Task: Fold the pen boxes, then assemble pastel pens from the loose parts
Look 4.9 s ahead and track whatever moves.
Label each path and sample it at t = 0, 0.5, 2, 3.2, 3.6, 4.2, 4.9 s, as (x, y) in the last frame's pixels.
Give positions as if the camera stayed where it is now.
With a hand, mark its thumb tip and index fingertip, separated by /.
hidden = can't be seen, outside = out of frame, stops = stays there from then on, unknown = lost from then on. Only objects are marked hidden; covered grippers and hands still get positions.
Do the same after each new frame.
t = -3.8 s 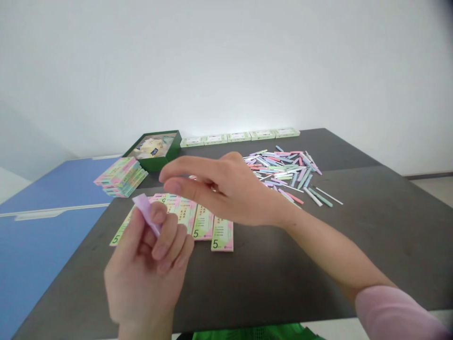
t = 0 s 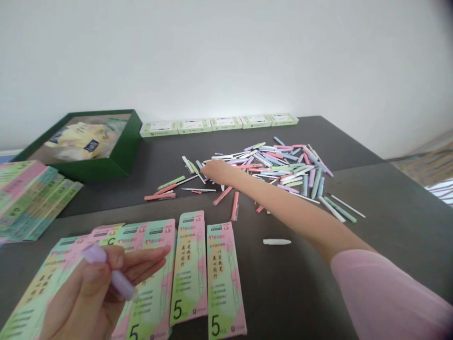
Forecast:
lilac pen barrel: (112, 273) (119, 269) (274, 194) hidden (273, 178) (260, 213) (268, 208)
left hand: (107, 252)/(112, 275) (116, 251)/(132, 267) (269, 205)/(265, 215) unknown
right hand: (207, 183)/(204, 176) (207, 178)/(206, 180) (298, 184)/(286, 176) unknown

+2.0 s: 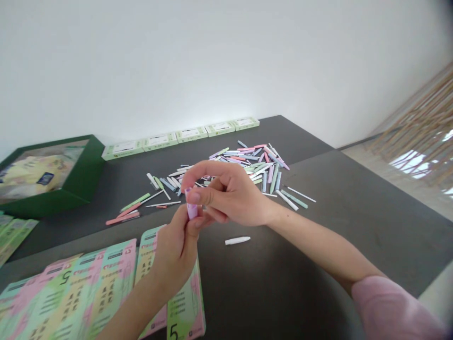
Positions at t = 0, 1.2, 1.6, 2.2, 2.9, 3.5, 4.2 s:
lilac pen barrel: (192, 205) (158, 191) (176, 195) (213, 219) (224, 213) (235, 184) (243, 187)
left hand: (201, 214)/(204, 222) (160, 166)/(180, 179) (196, 199)/(193, 200) (220, 218)/(214, 202) (214, 223)/(186, 183) (209, 226)/(182, 187) (212, 220)/(195, 182)
right hand: (176, 200)/(186, 191) (148, 128)/(188, 153) (163, 200)/(189, 196) (209, 207)/(207, 202) (217, 213)/(218, 209) (223, 170)/(234, 175) (219, 172)/(239, 174)

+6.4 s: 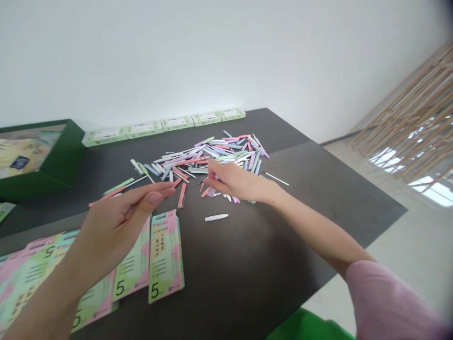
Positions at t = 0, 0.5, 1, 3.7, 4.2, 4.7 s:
lilac pen barrel: (213, 182) (215, 170) (216, 161) (200, 183) (201, 165) (210, 182)
right hand: (209, 175)/(220, 174) (204, 165)/(216, 167) (201, 140)/(223, 143) (191, 175)/(205, 179) (196, 141)/(216, 156) (204, 180)/(209, 181)

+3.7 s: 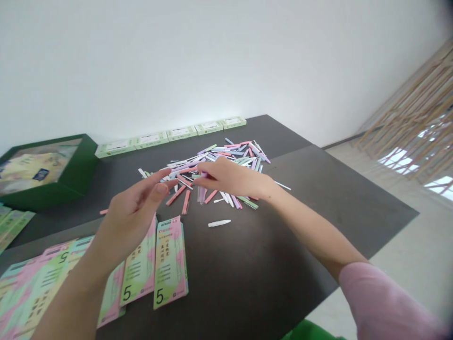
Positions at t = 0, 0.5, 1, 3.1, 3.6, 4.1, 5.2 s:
lilac pen barrel: (202, 188) (202, 171) (213, 187) hidden hidden (181, 186) (160, 186)
right hand: (194, 181)/(208, 184) (197, 150)/(216, 162) (207, 185)/(212, 186) (218, 178)/(201, 170) (220, 167)/(196, 163) unknown

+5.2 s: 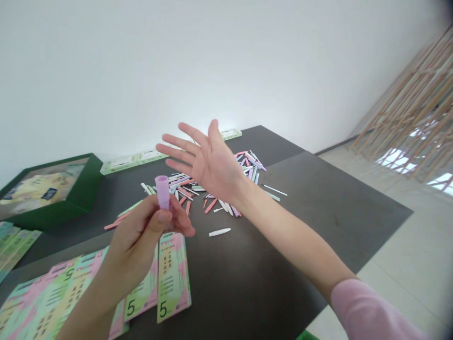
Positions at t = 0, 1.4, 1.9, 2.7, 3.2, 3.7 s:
lilac pen barrel: (164, 200) (162, 195) (193, 188) (214, 212) (204, 198) (188, 207)
left hand: (172, 210)/(180, 213) (184, 205)/(181, 202) (191, 220)/(177, 196) (157, 247)/(138, 222) (188, 204)/(192, 194) (194, 214)/(198, 217)
right hand: (210, 121)/(174, 121) (158, 204)/(179, 201) (192, 196)/(192, 194) (207, 200)/(211, 203) (194, 164)/(210, 179) (189, 167)/(192, 172)

